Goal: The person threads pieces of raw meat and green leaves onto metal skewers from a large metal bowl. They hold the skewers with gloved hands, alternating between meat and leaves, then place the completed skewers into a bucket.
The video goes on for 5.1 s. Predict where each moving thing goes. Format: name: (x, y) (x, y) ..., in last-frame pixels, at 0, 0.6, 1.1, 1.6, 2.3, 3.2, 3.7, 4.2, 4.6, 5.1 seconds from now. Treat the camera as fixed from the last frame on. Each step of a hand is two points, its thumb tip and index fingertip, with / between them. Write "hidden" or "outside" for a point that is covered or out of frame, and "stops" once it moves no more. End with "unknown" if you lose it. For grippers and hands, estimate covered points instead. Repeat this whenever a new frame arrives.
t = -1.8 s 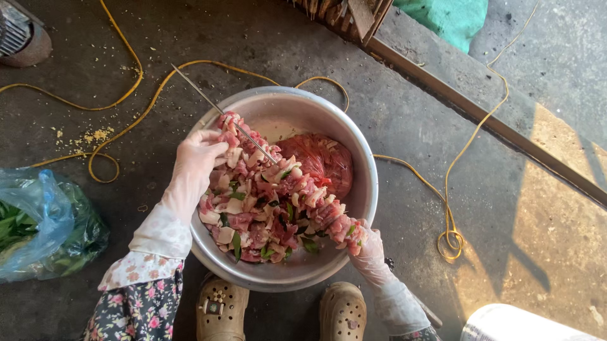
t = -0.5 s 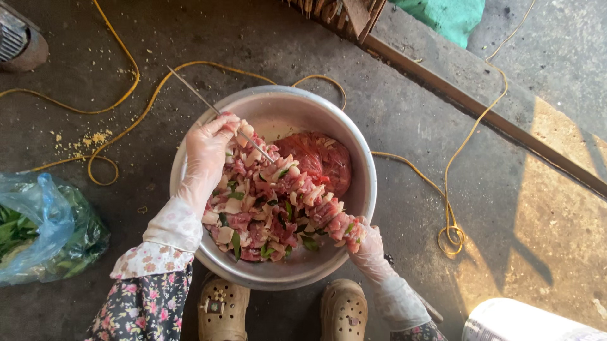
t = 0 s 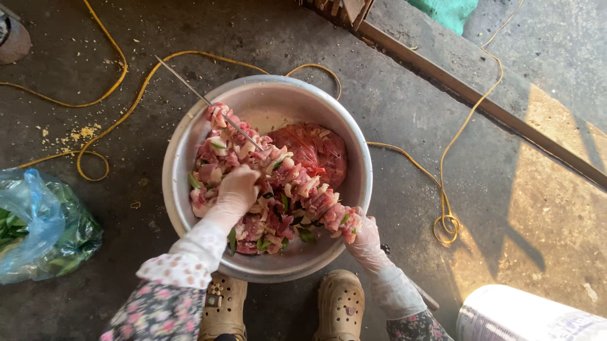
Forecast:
pale fatty meat piece: hidden (221, 148) (214, 139) (224, 125) (215, 112) (259, 140) hidden hidden hidden hidden
left hand: (256, 184)/(253, 178) (221, 146)/(225, 141) (206, 150)/(211, 148) (206, 128)/(213, 123) (210, 116)/(212, 103) (258, 134)/(265, 134) (241, 199)/(242, 190) (251, 192)/(248, 188) (233, 175)/(236, 168) (225, 165)/(230, 160)

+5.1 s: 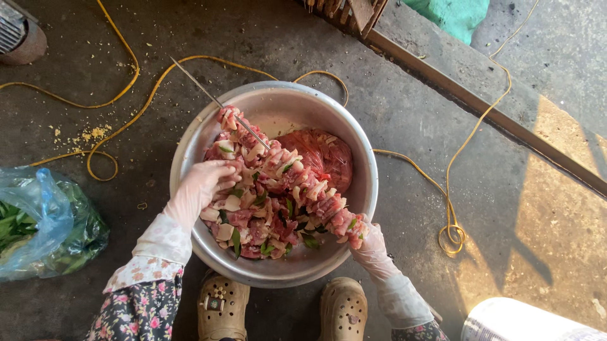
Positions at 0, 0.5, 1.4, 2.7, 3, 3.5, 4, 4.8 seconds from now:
pink raw meat piece: (234, 169) (239, 114) hidden hidden hidden hidden hidden hidden
pink raw meat piece: hidden hidden hidden hidden (229, 158) (227, 116) (267, 147) hidden
left hand: (231, 168)/(236, 164) (238, 120)/(241, 107) (235, 155)/(235, 158) (234, 168)/(235, 169) (234, 166)/(233, 161) (230, 122)/(232, 113) (257, 151)/(264, 139) (228, 154)/(226, 146)

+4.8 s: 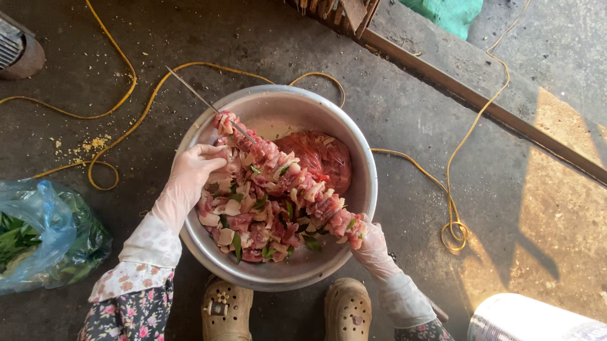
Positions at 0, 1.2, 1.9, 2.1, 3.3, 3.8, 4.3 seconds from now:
small raw meat piece: (226, 155) (242, 153) (232, 114) (234, 115) hidden hidden hidden
left hand: (226, 158)/(224, 151) (239, 160)/(244, 147) (234, 118)/(235, 114) (231, 116)/(231, 108) (235, 115)/(244, 113) (235, 120)/(234, 117) (231, 125)/(230, 125)

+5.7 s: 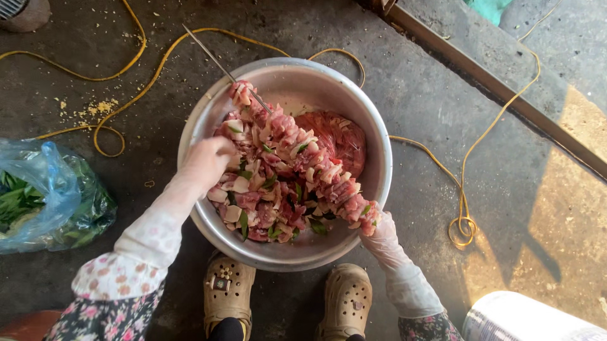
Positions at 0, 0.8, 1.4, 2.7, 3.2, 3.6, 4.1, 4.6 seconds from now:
pale fatty meat piece: hidden (240, 164) (238, 122) (276, 108) hidden hidden hidden hidden
small raw meat piece: hidden hidden hidden hidden (262, 130) (254, 99) (258, 82) (256, 108)
left hand: (224, 162)/(228, 155) (237, 167)/(240, 161) (232, 126)/(236, 122) (271, 109)/(271, 105) (257, 136)/(257, 130) (250, 100)/(249, 95) (260, 80)/(264, 76) (252, 101)/(258, 107)

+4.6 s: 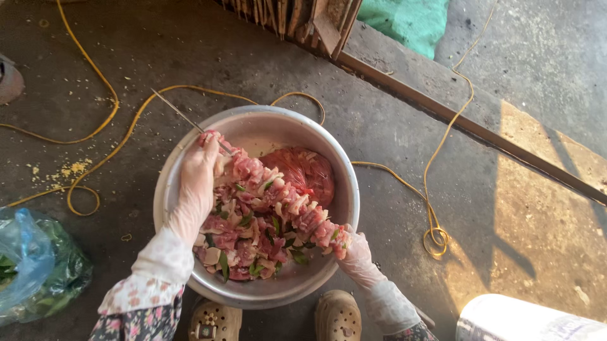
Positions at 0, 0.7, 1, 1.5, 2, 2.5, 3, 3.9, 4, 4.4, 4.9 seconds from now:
red raw meat chunk: hidden hidden (259, 237) (222, 229) (218, 207) (210, 143) (215, 142) hidden hidden hidden hidden
red raw meat slice: hidden hidden hidden hidden hidden hidden hidden (220, 166) (219, 162) (220, 141) (222, 156)
left hand: (213, 147)/(221, 150) (233, 176)/(243, 178) (258, 242)/(264, 236) (217, 222)/(224, 214) (215, 205)/(218, 192) (215, 145)/(219, 139) (213, 145)/(212, 134) (218, 173)/(220, 165) (214, 164)/(218, 158) (219, 144)/(223, 137) (218, 153)/(222, 152)

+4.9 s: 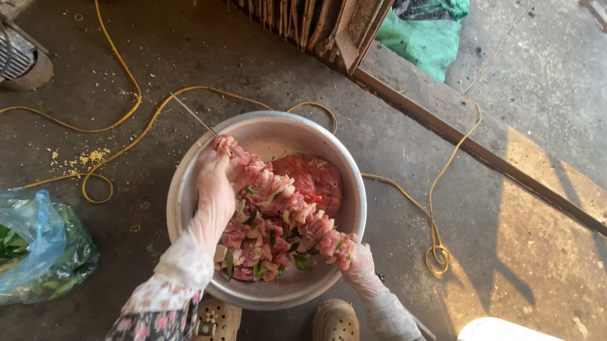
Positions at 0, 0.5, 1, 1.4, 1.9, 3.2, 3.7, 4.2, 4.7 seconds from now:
pink raw meat piece: hidden hidden hidden hidden (272, 235) (211, 167) (228, 146) hidden hidden
left hand: (231, 156)/(234, 156) (241, 165)/(258, 165) (253, 248)/(251, 248) (257, 236)/(256, 236) (268, 245)/(271, 236) (202, 171)/(208, 163) (225, 145)/(226, 138) unknown

